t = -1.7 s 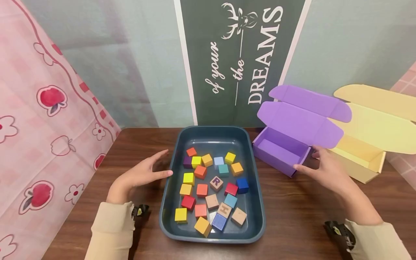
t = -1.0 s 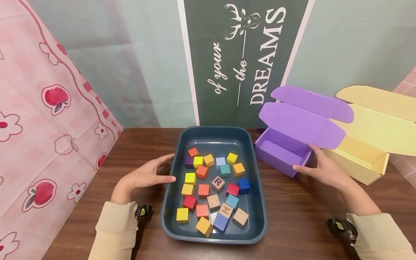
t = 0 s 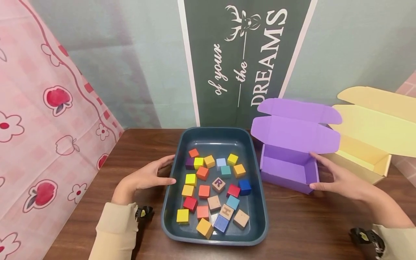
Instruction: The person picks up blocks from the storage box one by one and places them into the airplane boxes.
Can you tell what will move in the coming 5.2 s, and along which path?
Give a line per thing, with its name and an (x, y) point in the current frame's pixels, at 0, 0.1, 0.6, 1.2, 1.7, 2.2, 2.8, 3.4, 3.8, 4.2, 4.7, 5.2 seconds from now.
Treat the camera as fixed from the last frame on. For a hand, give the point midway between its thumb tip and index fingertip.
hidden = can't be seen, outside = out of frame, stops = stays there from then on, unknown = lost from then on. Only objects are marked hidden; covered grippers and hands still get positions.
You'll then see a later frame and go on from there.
dark blue block: (245, 187) (245, 187) (245, 187) (245, 187) (245, 187) (245, 187) (245, 187) (245, 187) (249, 176) (272, 169) (273, 178) (271, 180)
right hand: (318, 169) (319, 170) (321, 175) (326, 171) (300, 166) (260, 179) (247, 189) (247, 190) (254, 179) (279, 173) (278, 179) (274, 183)

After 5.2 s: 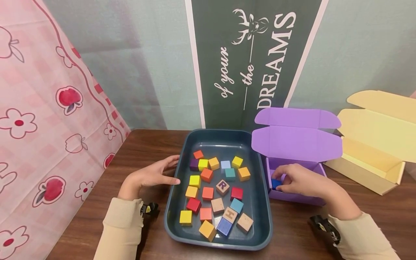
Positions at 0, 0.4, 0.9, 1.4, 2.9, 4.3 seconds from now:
red block: (237, 194) (237, 194) (237, 194) (237, 194) (245, 181) (275, 178)
right hand: (279, 188) (278, 184) (254, 185) (239, 195) (252, 183) (279, 185)

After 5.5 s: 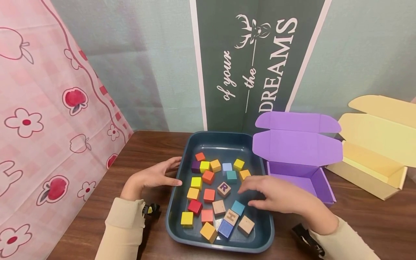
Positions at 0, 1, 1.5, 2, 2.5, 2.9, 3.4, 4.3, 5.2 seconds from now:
teal block: (238, 208) (238, 208) (245, 191) (270, 171) (279, 168) (276, 172) (274, 174) hidden (274, 174)
right hand: (249, 202) (242, 212) (250, 194) (277, 175) (286, 172) (282, 176) (280, 179) (257, 196) (252, 229)

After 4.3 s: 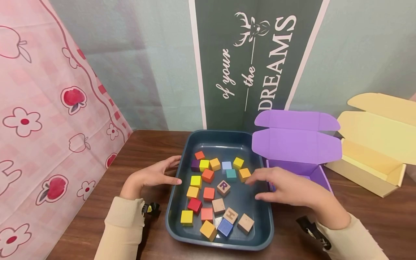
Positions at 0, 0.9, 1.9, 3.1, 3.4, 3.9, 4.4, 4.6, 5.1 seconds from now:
plain wooden block: (246, 223) (245, 224) (247, 211) (290, 186) (287, 189) stops
right hand: (256, 194) (252, 227) (255, 215) (299, 190) (294, 194) (294, 194) (274, 186) (260, 195) (239, 216)

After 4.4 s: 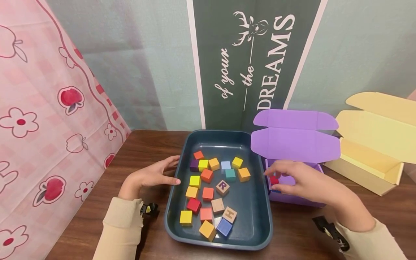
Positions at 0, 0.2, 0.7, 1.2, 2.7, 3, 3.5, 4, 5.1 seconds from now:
wooden letter H block: (229, 214) (229, 214) (229, 214) (230, 215) (267, 177) (282, 170) (288, 176) (284, 181) (284, 182)
right hand: (274, 185) (260, 195) (238, 216) (235, 219) (278, 181) (292, 172) (296, 180) (291, 187) (246, 211)

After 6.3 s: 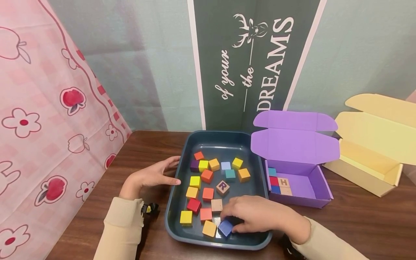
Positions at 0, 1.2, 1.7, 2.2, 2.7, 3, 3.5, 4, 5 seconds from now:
blue block: (226, 227) (259, 184) (278, 167) (284, 170) (281, 172) stops
right hand: (230, 229) (267, 187) (289, 169) (293, 172) (290, 178) (289, 178) (264, 181) (233, 201) (221, 212)

